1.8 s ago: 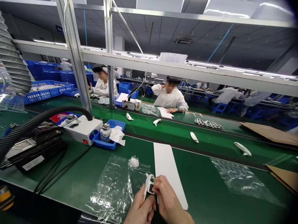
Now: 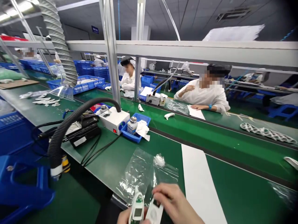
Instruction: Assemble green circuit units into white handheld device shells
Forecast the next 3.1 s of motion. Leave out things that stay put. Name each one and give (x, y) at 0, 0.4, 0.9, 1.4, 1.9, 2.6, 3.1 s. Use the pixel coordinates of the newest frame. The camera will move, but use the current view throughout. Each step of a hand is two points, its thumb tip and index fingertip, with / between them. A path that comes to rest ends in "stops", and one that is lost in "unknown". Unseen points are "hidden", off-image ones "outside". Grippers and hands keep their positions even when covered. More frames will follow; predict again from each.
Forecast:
white device body with green circuit board: hidden hidden (108, 211) (109, 215) (99, 217) (34, 214) (34, 211)
white front shell with window and buttons: (155, 212) (138, 214) (119, 217) (120, 222) (111, 222) (51, 202) (51, 200)
right hand: (156, 191)/(154, 198) (137, 188)/(138, 195) (131, 195)/(132, 206) (128, 197)/(129, 207) (113, 206)/(121, 207) (56, 184)/(52, 203) (56, 184)/(50, 203)

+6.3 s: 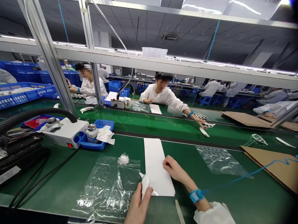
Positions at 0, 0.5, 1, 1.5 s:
white device body with green circuit board: hidden (141, 196) (135, 202) (134, 203)
white front shell with window and buttons: hidden (142, 195) (136, 201) (135, 201)
right hand: (164, 165)/(166, 168) (153, 182)/(156, 190) (142, 184)/(141, 192) (140, 183)/(140, 192)

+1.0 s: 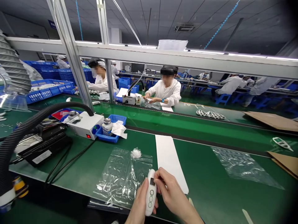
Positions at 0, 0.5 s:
left hand: (148, 177)/(157, 190) (155, 187)/(154, 178)

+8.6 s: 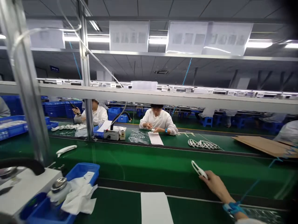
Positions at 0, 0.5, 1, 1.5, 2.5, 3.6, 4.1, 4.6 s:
white front shell with window and buttons: (200, 170) outside hidden hidden hidden hidden hidden hidden

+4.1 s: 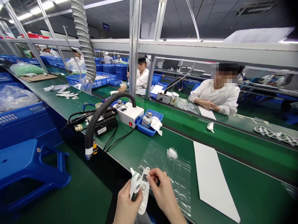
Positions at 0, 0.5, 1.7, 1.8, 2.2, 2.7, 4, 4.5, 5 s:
white device body with green circuit board: (135, 187) (129, 189) (73, 179) (71, 180) (86, 173) (127, 162) (156, 164) (162, 157) (153, 157)
white front shell with window and buttons: (144, 191) (139, 192) (83, 173) (81, 174) (93, 172) (146, 165) (168, 164) (168, 164) (163, 165)
left hand: (141, 187)/(142, 183) (136, 192)/(136, 183) (68, 169)/(80, 175) (65, 170)/(78, 175) (89, 164)/(95, 166) (123, 150)/(131, 156) (158, 155)/(159, 156) (166, 165)/(163, 159) (158, 162)/(156, 159)
right hand: (149, 175)/(150, 181) (136, 183)/(138, 183) (87, 161)/(84, 175) (84, 161)/(81, 174) (96, 162)/(93, 171) (149, 157)/(141, 162) (159, 172)/(156, 165) (185, 170)/(181, 164) (184, 169)/(179, 166)

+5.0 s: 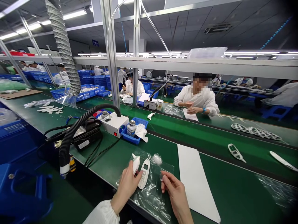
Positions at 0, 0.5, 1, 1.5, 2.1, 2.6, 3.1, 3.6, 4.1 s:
white device body with green circuit board: (136, 166) (139, 172) (135, 178) (135, 180) (123, 184) (50, 206) (46, 204) (64, 197) (70, 216)
white front shell with window and buttons: (144, 174) (146, 178) (143, 186) (143, 188) (131, 191) (61, 194) (55, 195) (79, 201) (89, 215)
left hand: (140, 171)/(138, 168) (145, 178)/(144, 174) (145, 185)/(142, 183) (144, 187)/(142, 184) (135, 189)/(131, 189) (43, 194)/(62, 198) (42, 191)/(57, 198) (61, 185)/(74, 188) (68, 200)/(81, 197)
right hand: (163, 174)/(161, 172) (155, 171)/(155, 176) (149, 170)/(147, 175) (148, 172)/(147, 177) (131, 184)/(133, 184) (69, 181)/(66, 197) (63, 181)/(60, 198) (87, 188)/(79, 204) (98, 203)/(89, 210)

